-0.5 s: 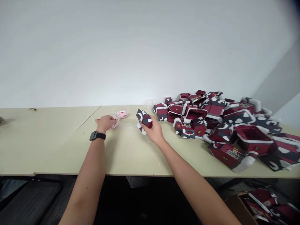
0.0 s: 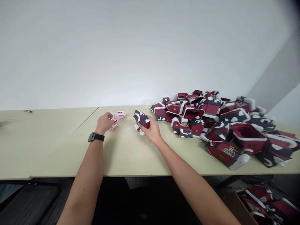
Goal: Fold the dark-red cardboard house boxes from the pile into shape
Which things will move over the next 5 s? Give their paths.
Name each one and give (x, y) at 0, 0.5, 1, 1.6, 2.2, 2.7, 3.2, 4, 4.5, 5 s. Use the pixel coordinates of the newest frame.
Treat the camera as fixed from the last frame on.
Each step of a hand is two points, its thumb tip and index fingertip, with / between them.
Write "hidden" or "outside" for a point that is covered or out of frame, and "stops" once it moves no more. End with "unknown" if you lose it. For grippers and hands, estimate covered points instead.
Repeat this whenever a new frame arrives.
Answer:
small red-and-white striped strip: (112, 118) (130, 116) (141, 120) (142, 120) (141, 120) (140, 120) (141, 121) (141, 121) stops
left hand: (113, 121)/(113, 117) (131, 115)/(130, 113) (141, 120)/(141, 118) (142, 121)/(142, 120) (140, 117)/(139, 121) (141, 119)/(139, 121) stops
right hand: (139, 125)/(143, 116) (140, 123)/(144, 117) (143, 120)/(145, 118) (144, 120)/(147, 117) (143, 121)/(147, 115) (143, 122)/(146, 115) stops

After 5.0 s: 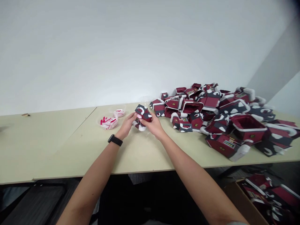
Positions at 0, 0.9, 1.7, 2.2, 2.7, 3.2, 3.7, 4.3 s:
dark-red cardboard house box: (142, 117) (143, 118) (142, 120) (143, 122) (143, 123) (143, 123) (115, 123) (72, 144)
right hand: (139, 119)/(143, 114) (141, 118)/(145, 112) (140, 120)/(144, 114) (142, 123)/(145, 114) (144, 125)/(145, 114) (144, 125)/(145, 115) (142, 118)/(143, 108) (141, 120)/(141, 115)

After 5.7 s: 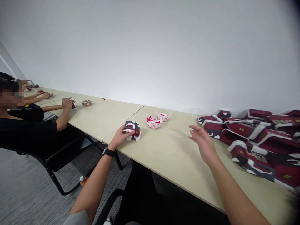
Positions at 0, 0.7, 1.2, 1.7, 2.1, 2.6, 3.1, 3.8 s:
dark-red cardboard house box: (132, 130) (137, 131) (187, 124) (190, 129) (190, 130) (192, 130) (193, 130) (185, 122)
small red-and-white striped strip: (130, 131) (134, 131) (181, 127) hidden hidden hidden hidden (178, 124)
left hand: (134, 132)/(132, 126) (139, 134)/(136, 125) (187, 133)/(186, 116) (186, 135)/(185, 124) (185, 136)/(180, 131) (186, 135)/(180, 131) (183, 130)/(182, 122) (181, 133)/(178, 117)

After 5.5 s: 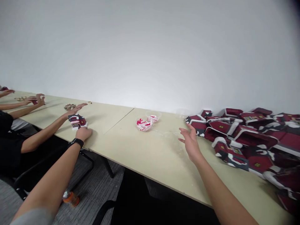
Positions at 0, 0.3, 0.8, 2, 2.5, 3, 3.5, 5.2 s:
left hand: (94, 129)/(92, 130) (123, 120)/(119, 126) (195, 142)/(199, 132) (174, 124)/(169, 133) (159, 126)/(163, 128) (157, 125)/(158, 128) (160, 127)/(162, 130) (162, 121)/(163, 129)
right hand: (181, 129)/(185, 124) (177, 131)/(182, 127) (200, 123)/(186, 127) (185, 125)/(192, 138) (184, 138)/(187, 130) (187, 134)/(195, 138) (193, 134)/(201, 138) unknown

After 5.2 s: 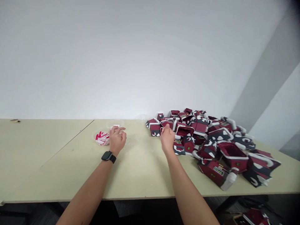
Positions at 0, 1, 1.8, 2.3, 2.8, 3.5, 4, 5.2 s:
dark-red cardboard house box: (184, 130) (183, 124) (140, 131) (137, 136) (139, 140) stops
left hand: (123, 132)/(125, 140) (124, 132)/(125, 141) (131, 131)/(135, 134) (135, 135)/(135, 134) (128, 133)/(129, 130) (110, 132)/(114, 128) (109, 133)/(112, 132) (108, 135)/(110, 136)

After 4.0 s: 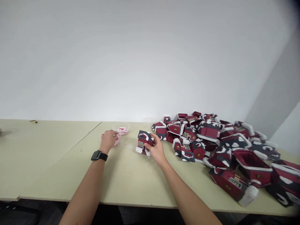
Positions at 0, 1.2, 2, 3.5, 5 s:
small red-and-white striped strip: hidden hidden (124, 132) (142, 138) (141, 140)
left hand: (116, 135)/(118, 134) (115, 137)/(116, 138) (125, 133)/(126, 130) (142, 137)/(141, 141) (144, 139)/(139, 138)

